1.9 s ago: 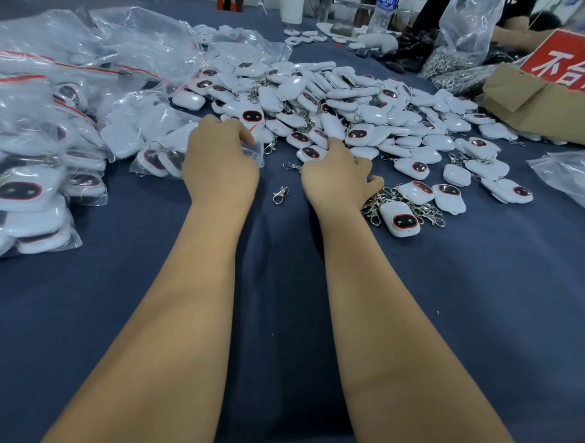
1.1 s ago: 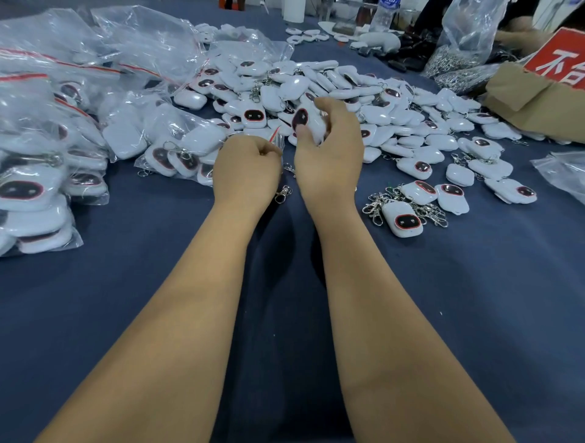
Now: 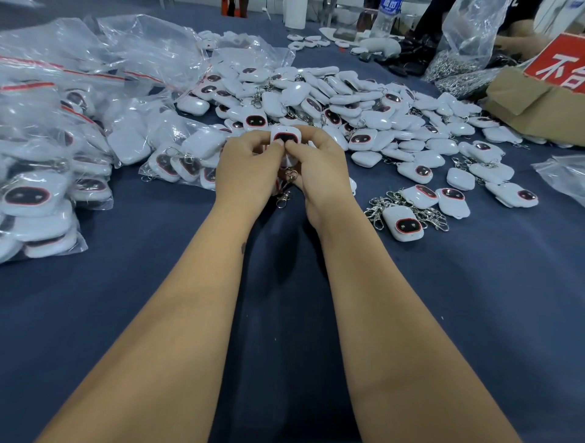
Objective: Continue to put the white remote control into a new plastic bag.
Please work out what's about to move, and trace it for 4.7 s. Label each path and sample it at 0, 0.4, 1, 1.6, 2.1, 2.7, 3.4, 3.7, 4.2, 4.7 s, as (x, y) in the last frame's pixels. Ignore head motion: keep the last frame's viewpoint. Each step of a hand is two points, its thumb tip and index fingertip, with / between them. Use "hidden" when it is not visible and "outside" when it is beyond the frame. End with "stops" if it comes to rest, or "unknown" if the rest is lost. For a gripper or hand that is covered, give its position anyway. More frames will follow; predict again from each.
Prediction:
clear zip bag full of white remotes: (201, 157) (201, 157) (187, 155) (190, 154) (188, 151) (204, 160) (196, 159) stops
white remote control keychain: (286, 142) (286, 142) (315, 117) (271, 140) hidden hidden hidden hidden hidden hidden
white remote control keychain: hidden hidden hidden hidden (320, 142) (329, 136) (403, 178) stops
white remote control keychain: hidden hidden hidden hidden hidden hidden (354, 139) (320, 103) (285, 129) (286, 139)
left hand: (281, 140)/(297, 143) (280, 139)/(290, 134) (252, 137)/(252, 121) (259, 120)/(268, 107) (250, 122)/(253, 100) (266, 122)/(273, 107) (233, 106)/(268, 105) (288, 120)/(305, 111) (278, 131)/(281, 134) (275, 122)/(293, 115)
right hand: (284, 153)/(282, 138) (285, 153)/(280, 137) (318, 113)/(322, 119) (281, 140)/(266, 126) (314, 157)/(328, 125) (335, 132)/(332, 120) (360, 147)/(359, 131) (306, 112)/(312, 110) (293, 141)/(297, 129) (283, 152)/(279, 141)

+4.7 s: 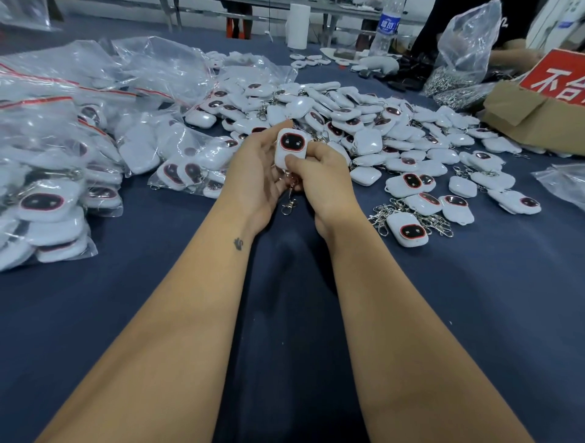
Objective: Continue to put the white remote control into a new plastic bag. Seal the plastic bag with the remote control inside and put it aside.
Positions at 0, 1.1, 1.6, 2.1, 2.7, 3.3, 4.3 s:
clear zip bag full of white remotes: (201, 169) (201, 169) (201, 169) (201, 169) (190, 166) (232, 169) (292, 207)
white remote control keychain: (291, 149) (291, 153) (290, 155) (310, 144) (298, 146) hidden hidden
left hand: (280, 132)/(298, 125) (283, 150)/(301, 127) (286, 152)/(304, 133) (287, 130)/(297, 114) (251, 150)/(252, 158) (223, 141)/(224, 126) (300, 137)/(316, 160)
right hand: (287, 161)/(284, 151) (297, 154)/(285, 141) (298, 155)/(284, 144) (313, 144)/(309, 139) (299, 151)/(309, 143) (271, 163)/(264, 171) (318, 141)/(320, 112)

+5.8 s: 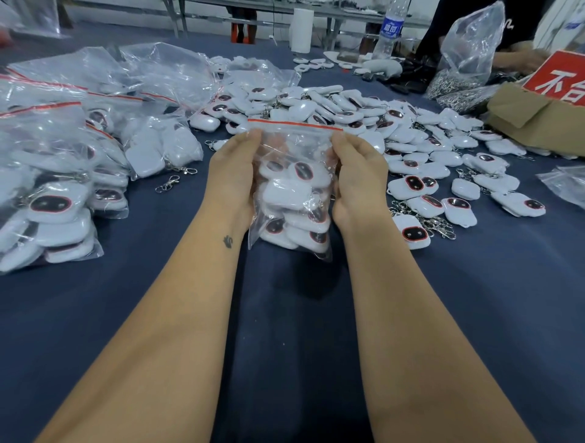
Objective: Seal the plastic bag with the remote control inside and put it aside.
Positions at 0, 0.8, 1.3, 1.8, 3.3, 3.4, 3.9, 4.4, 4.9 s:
left hand: (258, 136)/(273, 141) (263, 133)/(270, 142) (281, 140)/(280, 143) (288, 147)/(280, 140) (272, 141)/(275, 144) (276, 141)/(280, 143) (288, 144)/(290, 144) (285, 149)/(288, 145) (290, 149)/(297, 150)
right hand: (332, 137)/(331, 143) (318, 147)/(319, 149) (312, 148)/(316, 148) (311, 150)/(315, 145) (291, 148)/(295, 150) (288, 146)/(292, 147) (295, 148)/(297, 149) (295, 151)/(289, 152) (295, 149)/(291, 153)

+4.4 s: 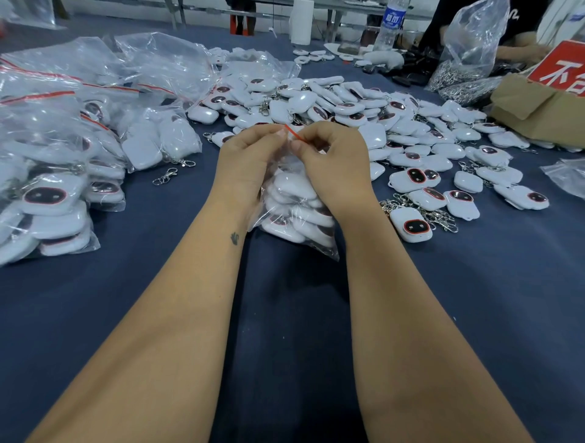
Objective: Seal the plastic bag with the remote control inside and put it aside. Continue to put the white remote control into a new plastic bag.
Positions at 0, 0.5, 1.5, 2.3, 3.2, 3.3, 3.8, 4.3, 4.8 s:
clear zip bag full of white remotes: (296, 192) (296, 191) (276, 183) (88, 219) (50, 226) stops
clear zip bag with red seal: (166, 67) (166, 67) (166, 67) (166, 67) (181, 76) (182, 74) (275, 89) (316, 134) (313, 141)
clear zip bag with red seal: hidden hidden hidden hidden (172, 69) (172, 67) (251, 65) (185, 90) (213, 110)
left hand: (284, 141)/(288, 136) (290, 141)/(297, 141) (229, 110)/(248, 118) outside (185, 103)/(171, 92) (177, 97)/(178, 96) (251, 109)/(246, 104) (157, 118)/(136, 93) (266, 120)/(284, 109)
right hand: (294, 143)/(289, 143) (295, 141)/(291, 145) (304, 131)/(298, 140) (57, 173)/(55, 182) (221, 153)/(210, 157) (225, 156)/(212, 155) (281, 131)/(265, 137) (322, 137)/(313, 134) (329, 148)/(325, 144)

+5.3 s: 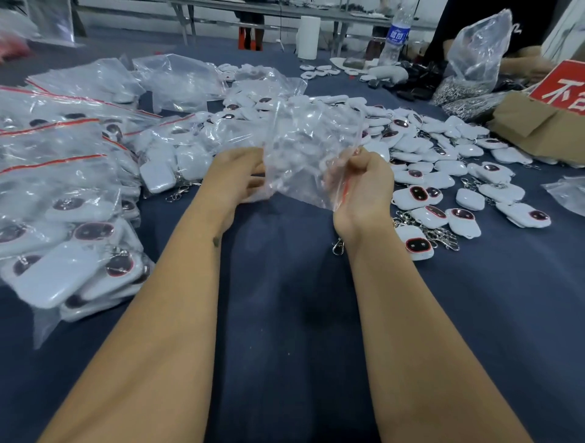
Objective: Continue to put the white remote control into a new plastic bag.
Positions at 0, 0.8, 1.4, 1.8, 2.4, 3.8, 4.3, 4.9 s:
clear zip bag with red seal: (309, 153) (233, 160) (228, 154) (234, 153) (238, 154) (248, 150) (231, 152) (237, 147)
white remote control keychain: hidden hidden (345, 166) (345, 166) (345, 166) (334, 166) (302, 161) (295, 164)
left hand: (267, 157)/(276, 164) (290, 161)/(293, 156) (284, 154)/(291, 162) (277, 152)/(290, 156) (291, 173)/(288, 151) (271, 188)/(290, 194) (265, 182)/(287, 176) (280, 174)/(296, 177)
right hand: (343, 163)/(344, 159) (292, 174)/(287, 183) (284, 177)/(281, 171) (289, 176)/(288, 175) (296, 178)/(297, 169) (343, 159)/(343, 167) (300, 172)/(291, 165) (286, 174)/(279, 169)

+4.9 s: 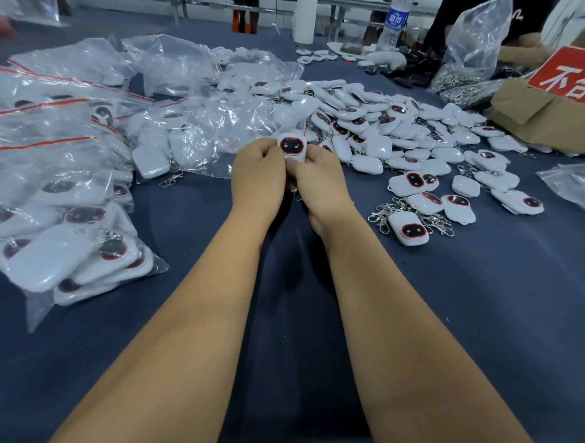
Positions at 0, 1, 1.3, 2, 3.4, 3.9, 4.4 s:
clear zip bag with red seal: (233, 131) (235, 131) (237, 130) (236, 131) (238, 147) (228, 146) (232, 152)
white remote control keychain: (292, 149) (291, 158) (294, 157) (293, 156) (277, 154) (198, 173) (205, 178)
left hand: (277, 159)/(293, 163) (279, 154)/(287, 156) (286, 151)/(295, 152) (287, 151)/(296, 149) (250, 132)/(255, 136) (255, 132)/(259, 125) (275, 161)/(273, 145)
right hand: (283, 159)/(276, 154) (293, 156)/(281, 151) (295, 157)/(282, 150) (293, 155)/(282, 148) (280, 145)/(282, 139) (337, 161)/(333, 130) (320, 177)/(316, 169)

